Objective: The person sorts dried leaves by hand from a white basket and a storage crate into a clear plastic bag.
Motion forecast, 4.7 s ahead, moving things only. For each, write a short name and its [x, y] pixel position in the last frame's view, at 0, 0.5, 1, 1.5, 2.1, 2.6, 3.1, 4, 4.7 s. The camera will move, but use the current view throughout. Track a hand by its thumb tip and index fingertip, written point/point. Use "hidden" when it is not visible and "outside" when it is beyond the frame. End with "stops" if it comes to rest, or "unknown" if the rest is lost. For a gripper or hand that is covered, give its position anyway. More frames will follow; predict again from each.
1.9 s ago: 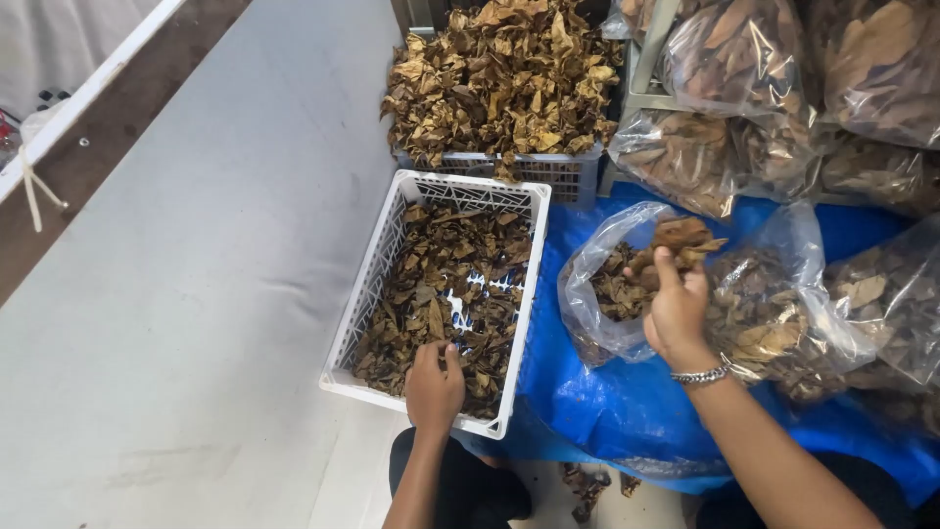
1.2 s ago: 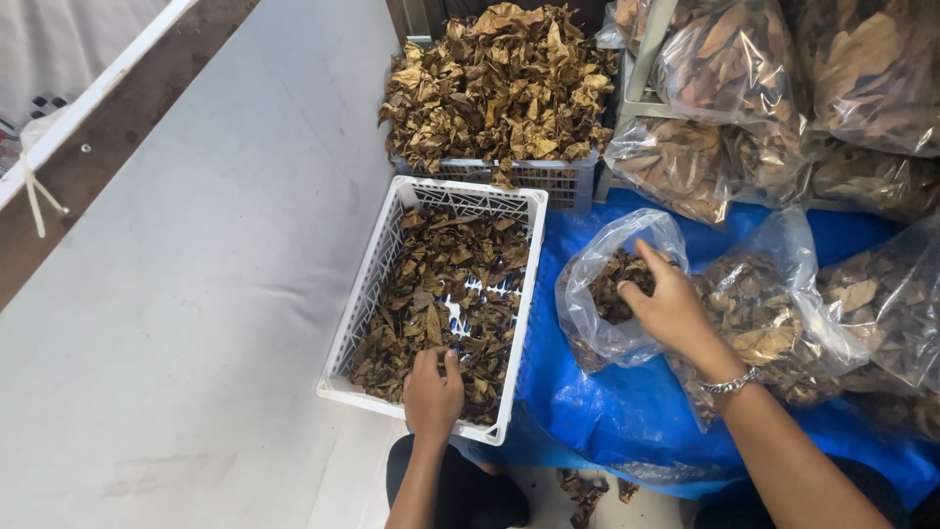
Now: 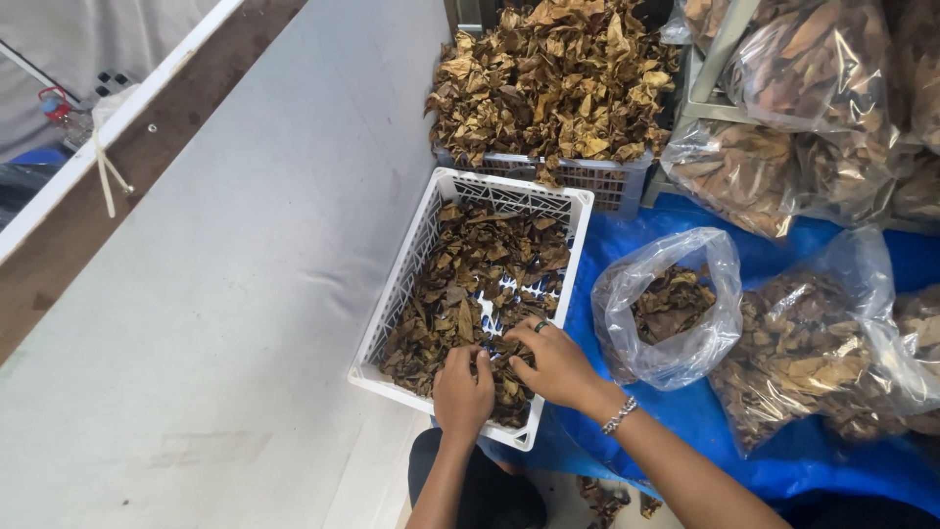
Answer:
handful of dark and tan dried leaves: hidden hidden hidden hidden hidden hidden hidden [466, 231] [538, 238]
right hand: [509, 359]/[505, 339] [490, 312]/[485, 293] [454, 292]/[466, 227] [480, 280]/[470, 236] [492, 277]/[471, 256] [493, 272]/[479, 269] [446, 304]/[432, 252] [477, 250]/[485, 251] [524, 262]/[543, 213]

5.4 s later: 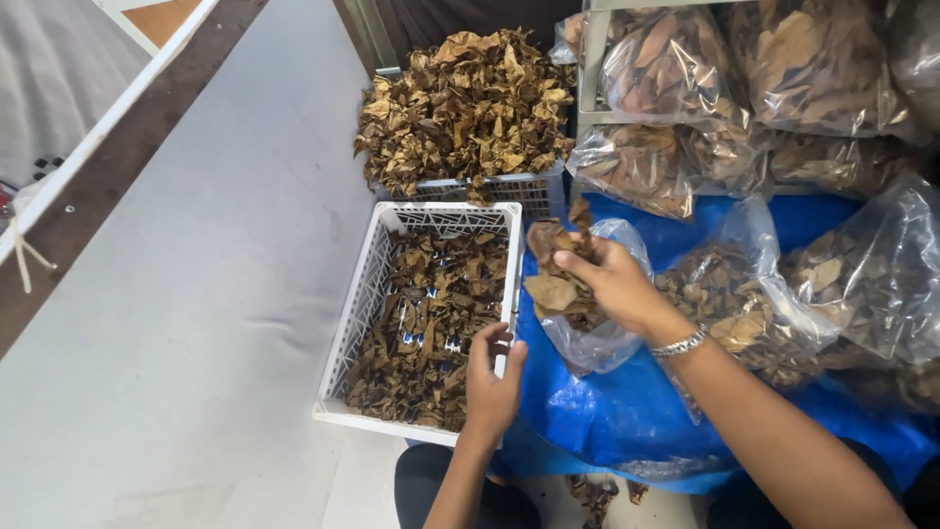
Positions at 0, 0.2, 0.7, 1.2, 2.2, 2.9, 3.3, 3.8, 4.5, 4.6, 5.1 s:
open clear plastic bag with rolled rim: [599, 316] [599, 316] [597, 296] [598, 295] [603, 294] [603, 296] [600, 307] stops
handful of dark and tan dried leaves: [561, 272] [618, 268] [594, 289] [598, 296] [604, 289] hidden hidden hidden hidden hidden hidden
left hand: [519, 342]/[508, 325] [582, 327]/[539, 310] [572, 331]/[552, 306] [569, 331]/[552, 306] [574, 328]/[567, 304] [611, 327]/[558, 318] [592, 361]/[591, 376] [596, 358]/[612, 360] [604, 354]/[594, 367] [604, 363]/[579, 338] [513, 373]/[509, 357]
right hand: [554, 257]/[552, 253] [621, 251]/[623, 241] [603, 290]/[602, 285] [607, 300]/[601, 262] [587, 338]/[583, 313] [583, 320]/[575, 302] [582, 325]/[578, 311] [583, 328]/[578, 306] [570, 326]/[568, 295] [566, 320]/[564, 293] [580, 371]/[564, 351]

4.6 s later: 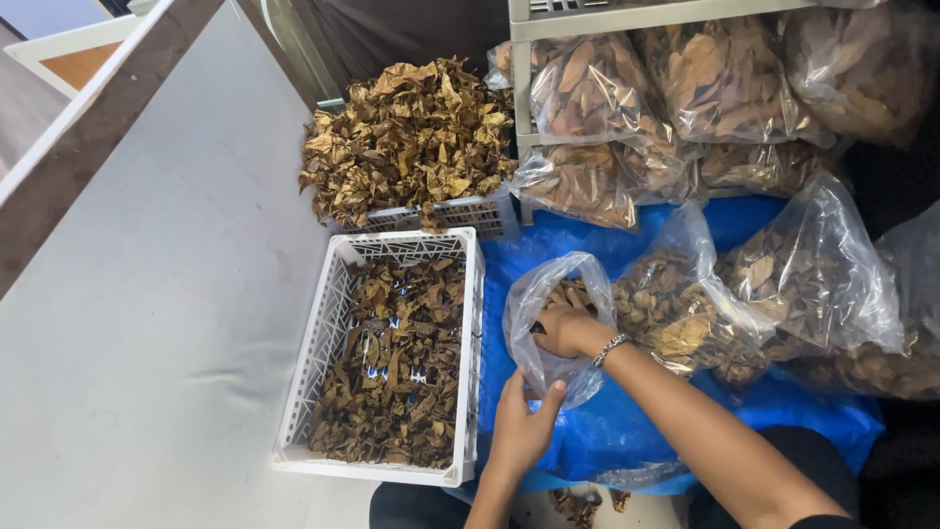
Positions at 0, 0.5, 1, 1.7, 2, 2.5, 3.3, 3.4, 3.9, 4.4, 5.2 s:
bunch of golden dried leaves: hidden hidden hidden [436, 166] [436, 166] [442, 170] [437, 152] [437, 150] [429, 151] [412, 158] [583, 302]
left hand: [561, 381]/[537, 356] [473, 400]/[470, 384] [426, 328]/[420, 321] [415, 203]/[403, 189] [428, 186]/[403, 157] [442, 193]/[414, 156] [449, 180]/[399, 145] [446, 178]/[396, 145] [411, 161]/[366, 151] [362, 176]/[363, 175] [552, 329]/[508, 294]
right hand: [527, 338]/[524, 310] [536, 393]/[520, 374] [481, 270]/[473, 241] [436, 194]/[468, 140] [450, 184]/[459, 136] [460, 190]/[458, 165] [462, 153]/[450, 129] [462, 151]/[448, 126] [445, 138]/[459, 125] [422, 155]/[432, 141] [603, 316]/[598, 303]

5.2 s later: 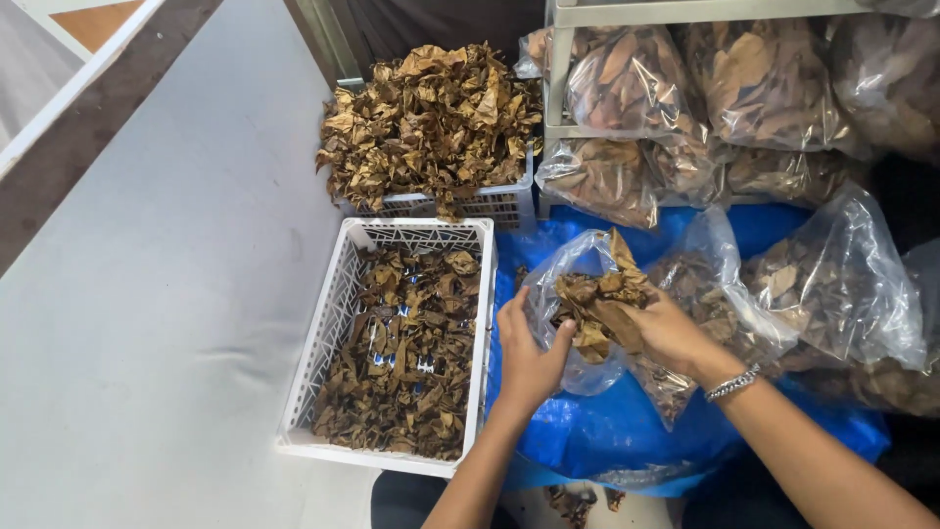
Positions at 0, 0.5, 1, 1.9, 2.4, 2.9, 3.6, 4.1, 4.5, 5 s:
bunch of golden dried leaves: [602, 301] [585, 308] [581, 307] [589, 300] [592, 303] hidden hidden hidden hidden hidden
left hand: [574, 327]/[528, 289] [558, 321]/[546, 303] [551, 312]/[546, 295] [557, 313]/[562, 300] [537, 318]/[552, 304] [579, 350]/[521, 333] [568, 394]/[580, 383] [572, 386]/[581, 384] [569, 383]/[577, 384] [562, 373]/[564, 357]
right hand: [623, 317]/[617, 303] [566, 321]/[567, 310] [596, 323]/[585, 268] [568, 349]/[565, 338] [553, 352]/[562, 338] [561, 348]/[562, 337] [572, 354]/[553, 318] [563, 363]/[543, 307] [564, 354]/[538, 303] [540, 342]/[537, 293]

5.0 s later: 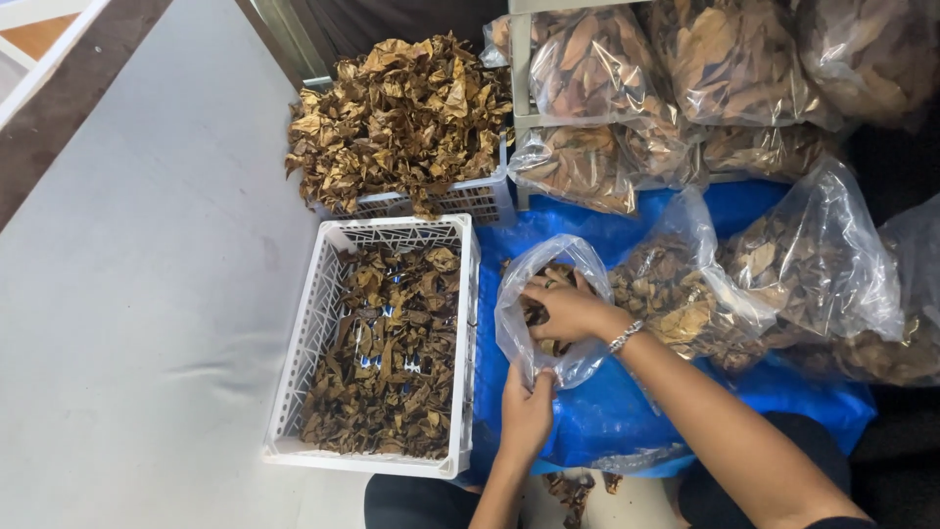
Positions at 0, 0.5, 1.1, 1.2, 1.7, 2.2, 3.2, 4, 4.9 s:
open clear plastic bag with rolled rim: [554, 310] [557, 313] [545, 324] [546, 324] [542, 323] [529, 319] [544, 337] [557, 308] [551, 321]
left hand: [546, 368]/[549, 351] [547, 370]/[490, 349] [596, 315]/[589, 288] [592, 304]/[593, 291] [598, 289]/[585, 276] [570, 292]/[569, 270] [543, 320]/[542, 309] [567, 285]/[571, 271] [504, 320]/[498, 321]
right hand: [525, 337]/[520, 287] [588, 306]/[610, 274] [601, 290]/[595, 279] [603, 280]/[599, 270] [584, 268]/[578, 259] [574, 272]/[567, 260] [587, 309]/[589, 315] [602, 267]/[600, 269] [608, 315]/[628, 293]

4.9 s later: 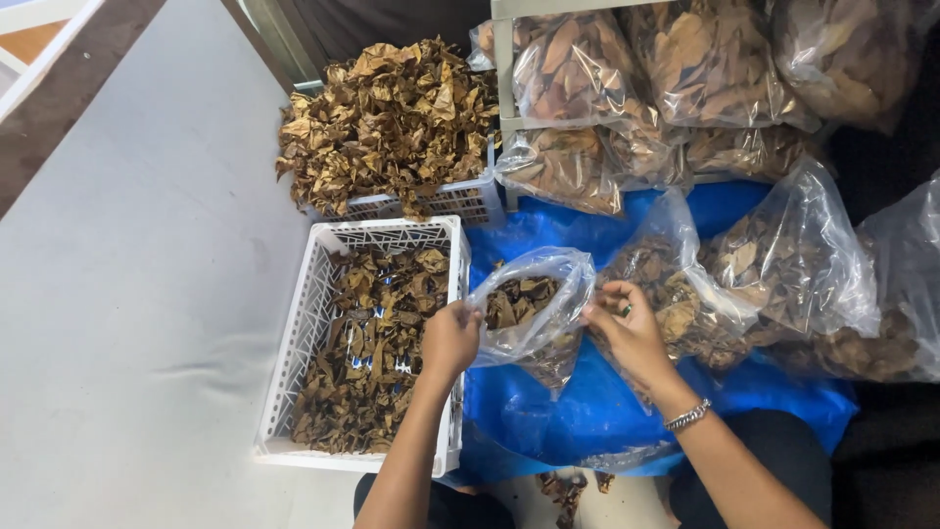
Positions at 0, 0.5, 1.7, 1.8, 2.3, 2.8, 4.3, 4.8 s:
bunch of golden dried leaves: hidden hidden hidden hidden [335, 146] [335, 146] [320, 119] [416, 156]
left hand: [485, 315]/[480, 316] [453, 305]/[437, 299] [425, 340]/[405, 328] [423, 337]/[405, 326] [414, 331]/[407, 321] [408, 331]/[407, 323] [406, 335]/[404, 326] [413, 328]/[408, 322]
right hand: [585, 309]/[605, 288] [586, 346]/[597, 333] [424, 307]/[419, 288] [409, 254]/[402, 233] [361, 180]/[366, 122] [321, 194]/[309, 146] [344, 127]/[313, 82] [438, 158]/[436, 108]

